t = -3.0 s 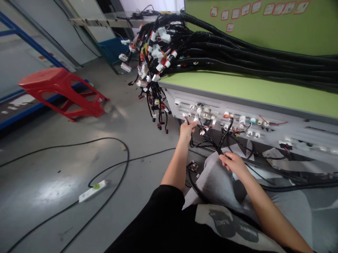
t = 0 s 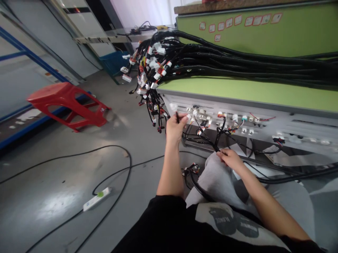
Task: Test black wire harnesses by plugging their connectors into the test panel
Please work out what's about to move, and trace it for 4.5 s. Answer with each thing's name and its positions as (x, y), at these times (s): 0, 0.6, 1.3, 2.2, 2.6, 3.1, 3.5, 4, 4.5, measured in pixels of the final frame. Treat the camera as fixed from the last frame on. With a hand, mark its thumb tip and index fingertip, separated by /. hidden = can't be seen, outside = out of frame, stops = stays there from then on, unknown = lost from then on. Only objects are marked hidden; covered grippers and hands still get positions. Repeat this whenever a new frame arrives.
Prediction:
left hand: (186, 116)/(184, 114) (200, 116)/(199, 115) (200, 114)/(199, 116) (200, 114)/(199, 116) (203, 113)/(202, 114) (202, 104)/(198, 105) (211, 116)/(208, 119) stops

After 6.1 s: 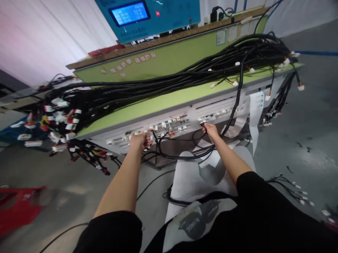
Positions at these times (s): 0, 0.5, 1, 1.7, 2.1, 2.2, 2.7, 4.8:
black wire harness with white connectors: (182, 157) (182, 159) (185, 157) (199, 160) (184, 158) (193, 159) (221, 140) hidden

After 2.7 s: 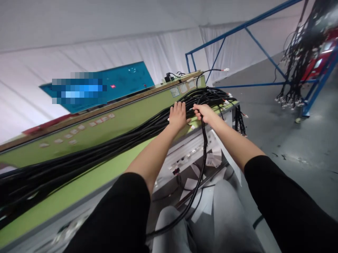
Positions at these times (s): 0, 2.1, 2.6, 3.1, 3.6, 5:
black wire harness with white connectors: (194, 193) hidden (283, 192) (242, 241) (210, 236) (198, 222)

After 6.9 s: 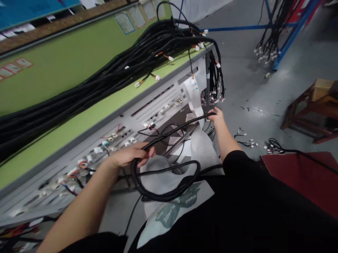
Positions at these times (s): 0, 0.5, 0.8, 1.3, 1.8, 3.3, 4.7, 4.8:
black wire harness with white connectors: (145, 190) (159, 170) (166, 168) (167, 161) (166, 159) (170, 158) (178, 157) (177, 156)
right hand: (208, 107)/(209, 107) (238, 107)/(235, 110) (207, 118)/(204, 121) (202, 126)/(208, 132) (197, 117)/(196, 115) (201, 130)/(195, 135) (211, 109)/(206, 111) (202, 115)/(197, 117)

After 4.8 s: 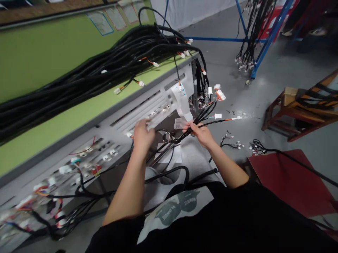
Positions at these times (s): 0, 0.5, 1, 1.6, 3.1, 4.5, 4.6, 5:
black wire harness with white connectors: (166, 169) (167, 169) (158, 169) stops
left hand: (162, 129)/(160, 123) (186, 124)/(183, 124) (167, 121)/(165, 122) (153, 125)/(152, 126) (149, 122)/(148, 124) (146, 120)/(146, 123) (147, 121)/(147, 124) (149, 123)/(147, 125)
right hand: (191, 123)/(186, 125) (183, 130)/(184, 130) (173, 110)/(173, 115) (152, 115)/(156, 118) (164, 113)/(163, 110) (151, 122)/(154, 127) unknown

